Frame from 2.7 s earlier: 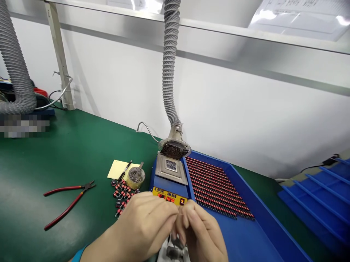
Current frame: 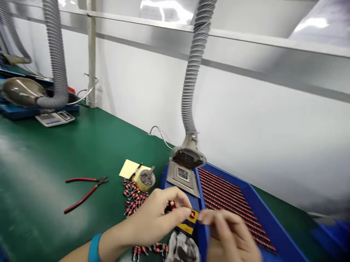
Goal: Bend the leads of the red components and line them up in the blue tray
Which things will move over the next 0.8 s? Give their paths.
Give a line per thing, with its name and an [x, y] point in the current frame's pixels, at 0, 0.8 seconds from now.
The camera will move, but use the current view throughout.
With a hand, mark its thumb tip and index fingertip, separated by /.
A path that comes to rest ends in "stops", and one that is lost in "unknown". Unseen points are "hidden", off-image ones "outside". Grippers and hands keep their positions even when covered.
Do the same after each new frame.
left hand: [188, 211]/[192, 209] [171, 175]/[168, 181]
right hand: [211, 213]/[207, 219] [174, 208]/[174, 205]

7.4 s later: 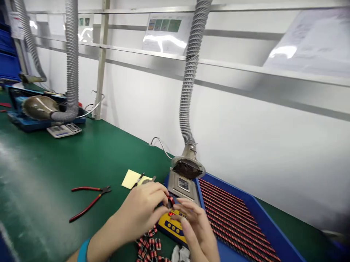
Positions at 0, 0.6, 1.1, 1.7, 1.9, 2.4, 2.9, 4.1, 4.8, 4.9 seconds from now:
small bunch of red and black coil components: [170, 201] [173, 211] [174, 210] [178, 210] [179, 223] [175, 221] [175, 229] [166, 211] [164, 208] [164, 208]
left hand: [165, 205]/[166, 209] [178, 193]/[176, 202] [181, 199]/[181, 204] [186, 219]/[187, 193] [187, 245]/[193, 202] [187, 243]/[189, 203] [186, 252]/[196, 209] [181, 214]/[183, 223] [180, 208]/[177, 220] [180, 208]/[179, 219]
right hand: [185, 215]/[183, 206] [178, 212]/[179, 210] [177, 211]/[180, 207] [194, 216]/[192, 211] [193, 226]/[182, 214] [198, 220]/[189, 217] [201, 214]/[199, 232] [185, 216]/[185, 221] [183, 217]/[184, 210] [181, 215]/[182, 210]

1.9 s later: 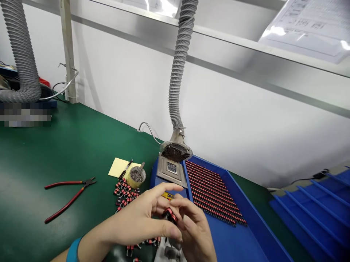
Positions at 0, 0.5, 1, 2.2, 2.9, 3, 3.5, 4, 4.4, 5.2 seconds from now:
small bunch of red and black coil components: [171, 214] [167, 212] [167, 219] [157, 202] [155, 199] [155, 199] [154, 198] hidden hidden hidden
left hand: [180, 237]/[184, 190] [180, 234]/[181, 191] [178, 242]/[187, 196] [173, 204]/[175, 213] [171, 198]/[169, 210] [171, 198]/[170, 209] [172, 199]/[171, 207] [171, 205]/[172, 216] [173, 207]/[175, 216] [173, 209]/[172, 218]
right hand: [186, 215]/[174, 203] [191, 208]/[180, 205] [193, 201]/[191, 218] [177, 205]/[176, 209] [174, 206]/[176, 199] [173, 203]/[173, 198] [174, 215]/[172, 210] [189, 202]/[182, 222] [180, 211]/[174, 215] [188, 205]/[184, 230]

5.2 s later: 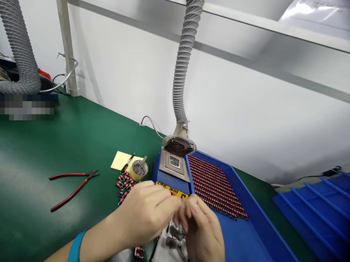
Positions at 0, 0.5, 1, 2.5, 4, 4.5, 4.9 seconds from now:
small bunch of red and black coil components: hidden [159, 202] hidden hidden hidden [163, 208] [165, 192]
left hand: [176, 204]/[174, 213] [175, 202]/[177, 210] [176, 202]/[177, 212] [177, 204]/[179, 218] [176, 205]/[178, 215] [181, 208]/[181, 222] [176, 199]/[182, 180]
right hand: [192, 200]/[187, 224] [179, 205]/[181, 202] [196, 201]/[188, 221] [196, 202]/[190, 226] [184, 202]/[179, 217] [184, 212]/[183, 216] [196, 202]/[193, 214]

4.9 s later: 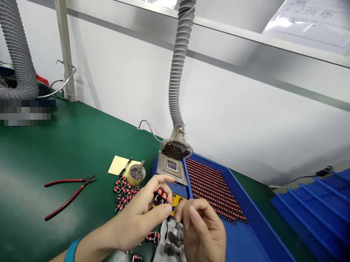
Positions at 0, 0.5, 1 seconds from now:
small bunch of red and black coil components: [161, 196] [162, 204] [156, 205]
left hand: [171, 202]/[177, 183] [170, 190]/[170, 193] [165, 192]/[166, 189]
right hand: [191, 205]/[188, 217] [167, 200]/[168, 195] [160, 200]/[161, 196]

